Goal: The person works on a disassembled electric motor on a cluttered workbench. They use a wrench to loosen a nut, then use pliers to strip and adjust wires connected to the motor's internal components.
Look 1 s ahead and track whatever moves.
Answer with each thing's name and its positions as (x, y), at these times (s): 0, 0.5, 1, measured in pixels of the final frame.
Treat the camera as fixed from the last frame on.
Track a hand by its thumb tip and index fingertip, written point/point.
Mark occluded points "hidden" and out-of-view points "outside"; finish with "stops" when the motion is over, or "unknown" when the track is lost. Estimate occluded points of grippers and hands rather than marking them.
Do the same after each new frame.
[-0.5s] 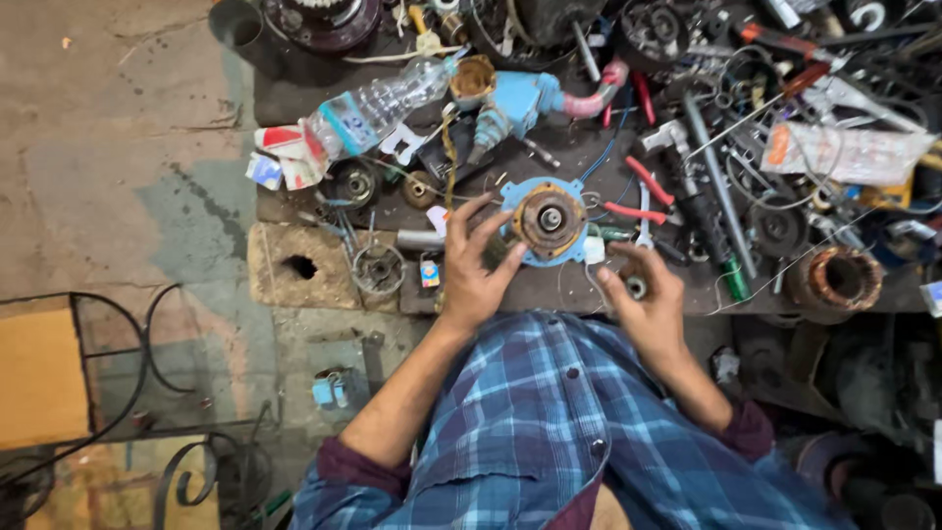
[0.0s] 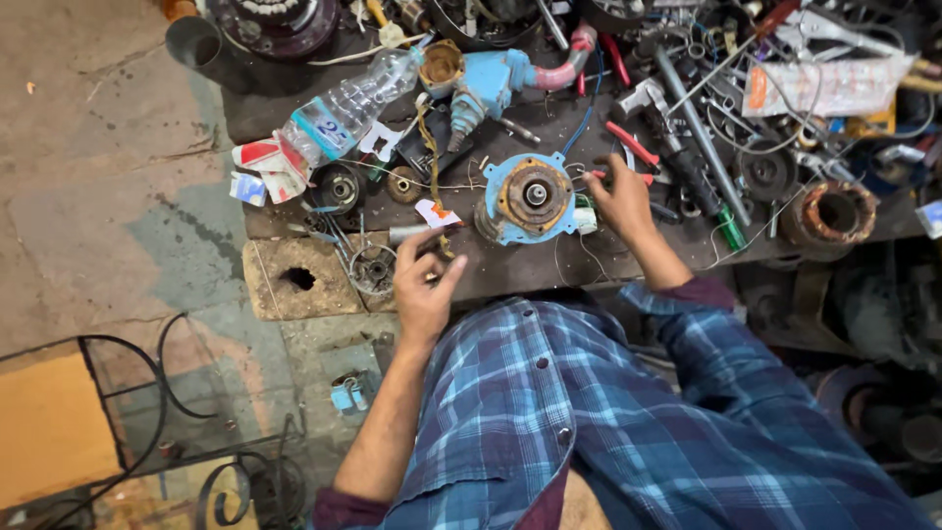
left hand: (467, 259)/(445, 274) (451, 229)/(441, 224) (467, 221)/(452, 201)
right hand: (581, 166)/(596, 146) (804, 205)/(809, 193) (765, 240)/(780, 215)

